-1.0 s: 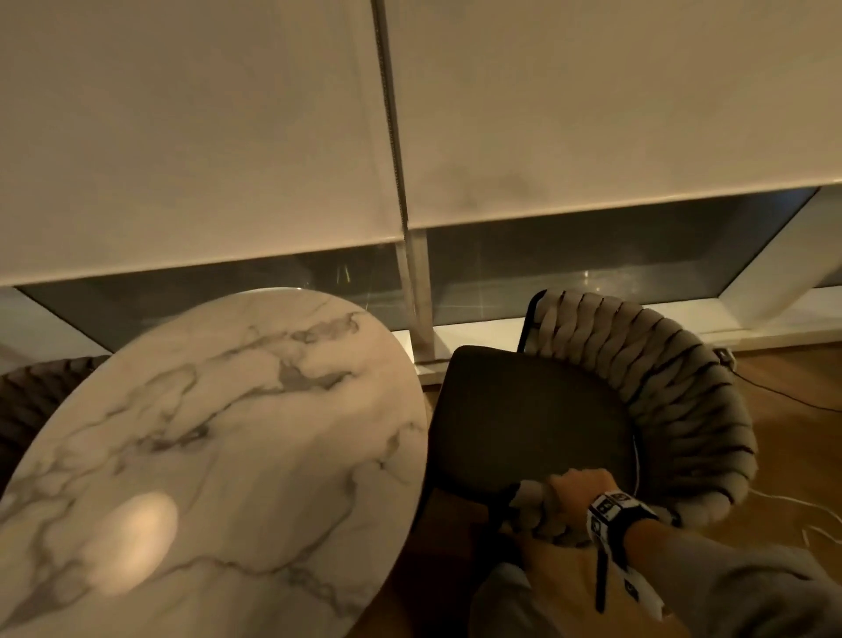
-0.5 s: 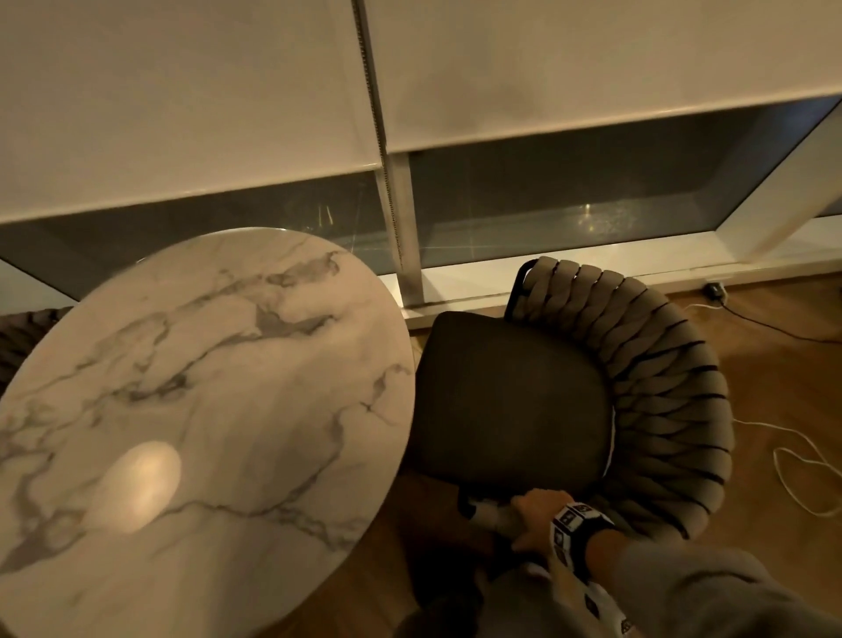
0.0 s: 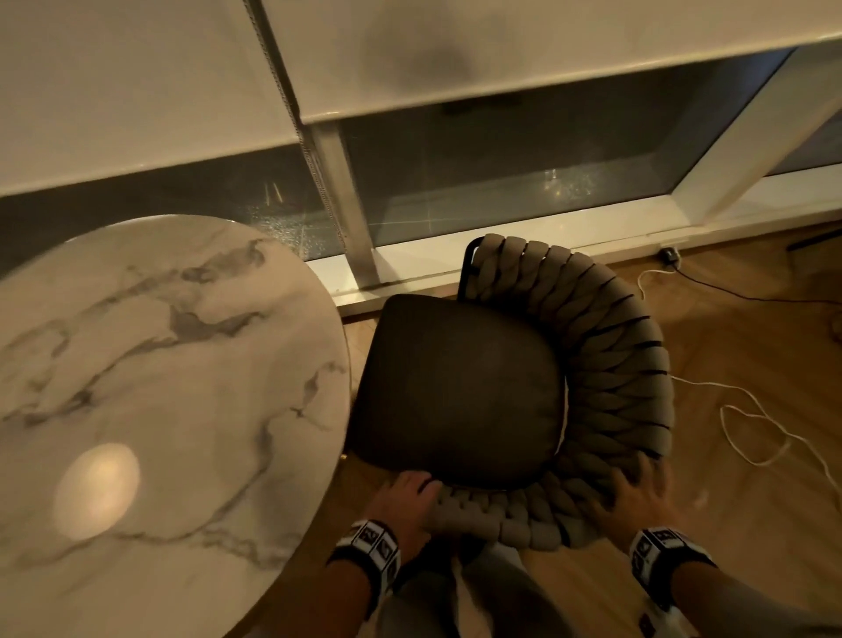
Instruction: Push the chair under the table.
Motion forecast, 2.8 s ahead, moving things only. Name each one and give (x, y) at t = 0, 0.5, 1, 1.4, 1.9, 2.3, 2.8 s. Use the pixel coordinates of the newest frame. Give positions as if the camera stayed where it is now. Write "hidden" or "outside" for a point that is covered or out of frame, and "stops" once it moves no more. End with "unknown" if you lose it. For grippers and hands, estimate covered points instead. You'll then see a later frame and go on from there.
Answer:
gray woven-back chair with dark seat: hidden (519, 387) (502, 358) (471, 350) (420, 372) (423, 380) (424, 385)

